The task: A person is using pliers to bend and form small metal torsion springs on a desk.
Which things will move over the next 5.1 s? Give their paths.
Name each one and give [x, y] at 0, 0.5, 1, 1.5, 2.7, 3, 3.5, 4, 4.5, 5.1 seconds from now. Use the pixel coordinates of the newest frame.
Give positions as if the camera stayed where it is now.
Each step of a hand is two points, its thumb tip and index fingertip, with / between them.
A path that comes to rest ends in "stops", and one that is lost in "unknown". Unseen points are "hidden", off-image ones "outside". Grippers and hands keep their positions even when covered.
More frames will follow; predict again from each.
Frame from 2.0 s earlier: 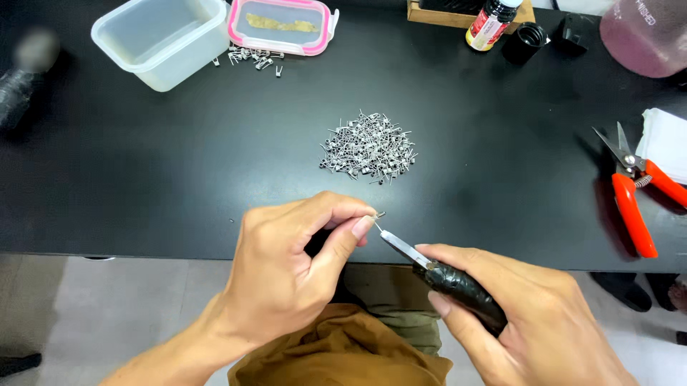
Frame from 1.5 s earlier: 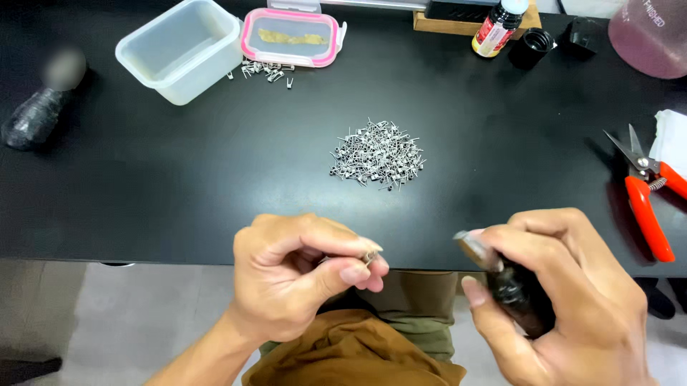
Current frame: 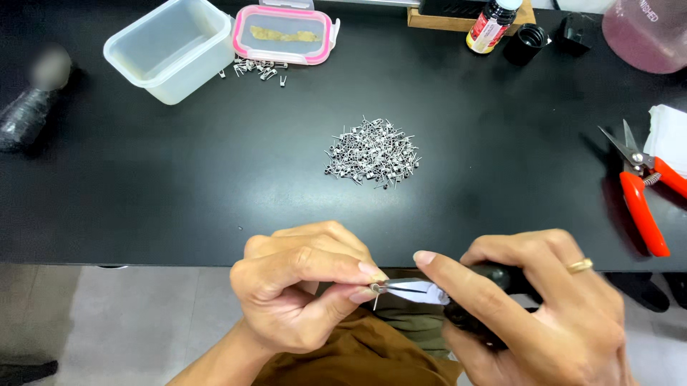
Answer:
needle-nose pliers with black taped handles: [468, 297] [493, 285] [470, 310] [470, 308] [473, 307] [468, 306] [474, 309] [484, 280] [453, 246] [415, 300]
small screwdriver with yellow and black handle: hidden hidden hidden hidden hidden hidden hidden hidden [370, 262] [346, 226]
small metal torsion spring: [378, 288] [371, 290] [378, 300] [374, 302] [384, 304] [384, 306] [383, 311] [396, 299] [409, 256] [377, 225]
left hand: [375, 279]/[369, 278] [372, 281]/[366, 277] [373, 283]/[369, 285] [371, 285]/[365, 289] [384, 299]/[378, 294] [384, 299]/[379, 297] [382, 304]/[375, 300] [393, 294]/[385, 291] [381, 281]/[414, 261] [359, 244]/[379, 224]
right hand: [472, 279]/[426, 258] [490, 268]/[452, 242] [460, 289]/[427, 270] [475, 283]/[426, 268] [475, 282]/[431, 269] [472, 280]/[424, 272] [472, 287]/[427, 275] [448, 282]/[442, 250] [432, 255]/[428, 230] [405, 296]/[381, 269]

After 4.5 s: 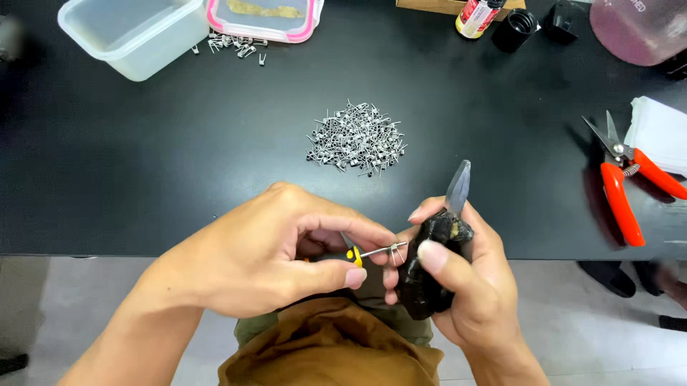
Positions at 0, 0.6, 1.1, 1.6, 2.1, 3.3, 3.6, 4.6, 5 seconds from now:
needle-nose pliers with black taped handles: [440, 238] [399, 295] [365, 291] [371, 306] [372, 298] [392, 296] [383, 295] [421, 247] [413, 248]
small screwdriver with yellow and black handle: [354, 256] [330, 218] [335, 216] [326, 220] [326, 230] [333, 225] [332, 227] [340, 246] [332, 247]
small metal torsion spring: [395, 250] [363, 217] [366, 212] [356, 213] [356, 226] [366, 221] [364, 225] [374, 247] [367, 247]
left hand: [366, 275]/[400, 255] [343, 237]/[364, 215] [353, 236]/[366, 214] [343, 232]/[356, 215] [345, 246]/[357, 231] [352, 246]/[367, 223] [349, 247]/[367, 226] [354, 263]/[377, 253] [347, 266]/[370, 251]
right hand: [419, 248]/[415, 221] [390, 290]/[366, 262] [361, 287]/[330, 269] [366, 310]/[334, 281] [367, 300]/[336, 286] [388, 301]/[356, 284] [382, 299]/[348, 288] [411, 246]/[395, 231] [375, 255]/[385, 235]

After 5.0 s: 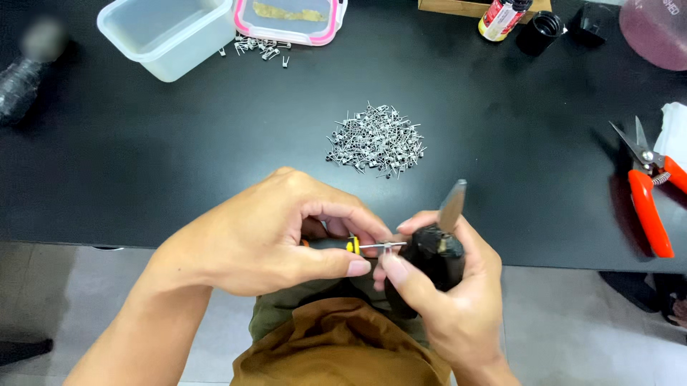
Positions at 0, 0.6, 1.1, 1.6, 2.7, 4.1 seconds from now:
needle-nose pliers with black taped handles: [435, 249] [541, 208] [540, 218] [496, 182] [519, 181] [493, 182]
small screwdriver with yellow and black handle: [353, 246] [256, 180] [271, 142] [287, 144] [339, 180] [374, 234]
small metal torsion spring: [388, 247] [304, 178] hidden hidden hidden hidden
left hand: [368, 264]/[390, 251] [265, 196]/[298, 149] [296, 182]/[279, 128] [297, 153]/[315, 139] [351, 196]/[365, 183] [383, 249]/[417, 219]
right hand: [393, 256]/[404, 236] [524, 206]/[517, 188] [524, 210]/[510, 196] [475, 196]/[488, 155] [411, 188]/[413, 197] [504, 221]/[499, 151]

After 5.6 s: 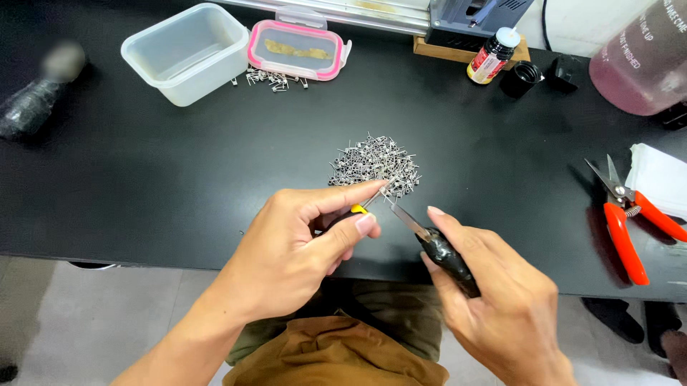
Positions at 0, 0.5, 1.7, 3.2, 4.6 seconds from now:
needle-nose pliers with black taped handles: [437, 247] [450, 249] [456, 267] [454, 274] [459, 304]
small screwdriver with yellow and black handle: [357, 210] [364, 225] [365, 243] hidden hidden
small metal torsion spring: [383, 192] [394, 209] [395, 229] [385, 231] [376, 300]
left hand: [368, 219]/[389, 184] [372, 233]/[397, 205] [371, 251]/[395, 236] [375, 231]/[378, 246] [376, 296]/[372, 287]
right hand: [433, 249]/[435, 215] [445, 248]/[438, 220] [455, 260]/[438, 236] [446, 285]/[438, 243] [456, 290]/[420, 268]

